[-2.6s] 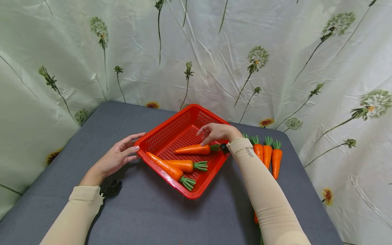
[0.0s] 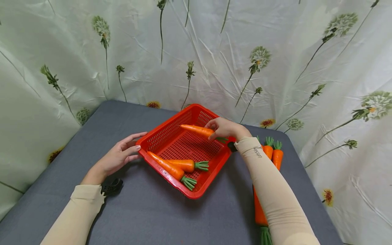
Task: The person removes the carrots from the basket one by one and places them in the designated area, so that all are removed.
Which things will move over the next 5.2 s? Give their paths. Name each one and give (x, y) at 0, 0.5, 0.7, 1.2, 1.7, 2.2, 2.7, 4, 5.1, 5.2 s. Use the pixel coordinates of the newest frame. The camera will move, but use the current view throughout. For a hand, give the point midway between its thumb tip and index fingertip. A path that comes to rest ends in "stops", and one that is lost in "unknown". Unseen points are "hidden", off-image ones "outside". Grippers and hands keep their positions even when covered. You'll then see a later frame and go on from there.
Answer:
orange toy carrot: (203, 132) (211, 126) (213, 123) (223, 122) (236, 127) (251, 136) (265, 147) (277, 189) (274, 200) (273, 200)
right hand: (205, 135) (212, 130) (214, 128) (224, 127) (237, 133) (253, 141) (266, 153) (277, 192) (274, 202) (274, 203)

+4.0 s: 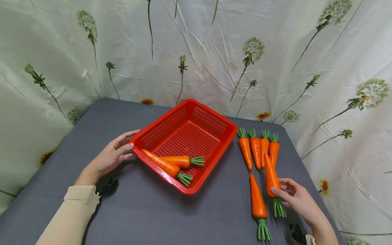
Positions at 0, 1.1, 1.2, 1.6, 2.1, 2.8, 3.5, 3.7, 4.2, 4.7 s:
orange toy carrot: (273, 182) (270, 193) (269, 193) (269, 194) (269, 196) stops
right hand: (274, 186) (271, 195) (271, 196) (270, 198) (269, 200) (269, 198) (271, 195) (273, 193) (275, 183) (266, 172)

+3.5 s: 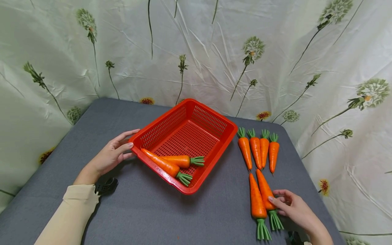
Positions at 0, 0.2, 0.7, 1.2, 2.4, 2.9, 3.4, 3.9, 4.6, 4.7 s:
right hand: (270, 195) (272, 193) (274, 183) (266, 172) (240, 150) (227, 143) (219, 139) (206, 137) (190, 140) (188, 141)

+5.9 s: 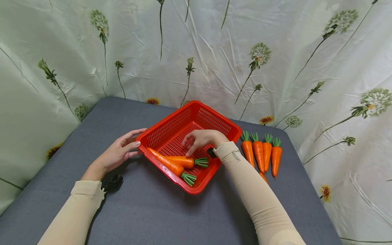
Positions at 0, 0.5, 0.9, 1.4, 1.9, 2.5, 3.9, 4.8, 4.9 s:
orange toy carrot: (183, 162) (183, 162) (183, 162) (183, 160) (183, 155) (187, 147) (201, 135) (217, 135) (219, 135)
right hand: (182, 151) (182, 157) (182, 162) (184, 161) (186, 156) (190, 150) (203, 139) (219, 139) (221, 140)

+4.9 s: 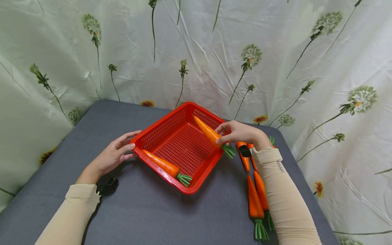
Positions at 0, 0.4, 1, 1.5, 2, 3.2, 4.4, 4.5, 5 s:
orange toy carrot: (213, 135) (221, 137) (243, 144) (259, 157) (266, 169) (274, 187) (274, 194) stops
right hand: (214, 140) (224, 141) (246, 149) (263, 160) (269, 172) (276, 192) (277, 198) stops

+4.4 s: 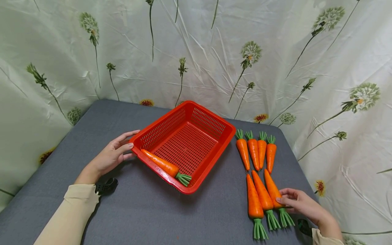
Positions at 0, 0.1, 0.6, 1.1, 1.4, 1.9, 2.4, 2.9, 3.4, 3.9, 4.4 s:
right hand: (278, 198) (278, 198) (276, 198) (277, 197) (278, 197) (278, 196) (279, 193) (279, 182) (265, 169) (255, 160) (247, 153)

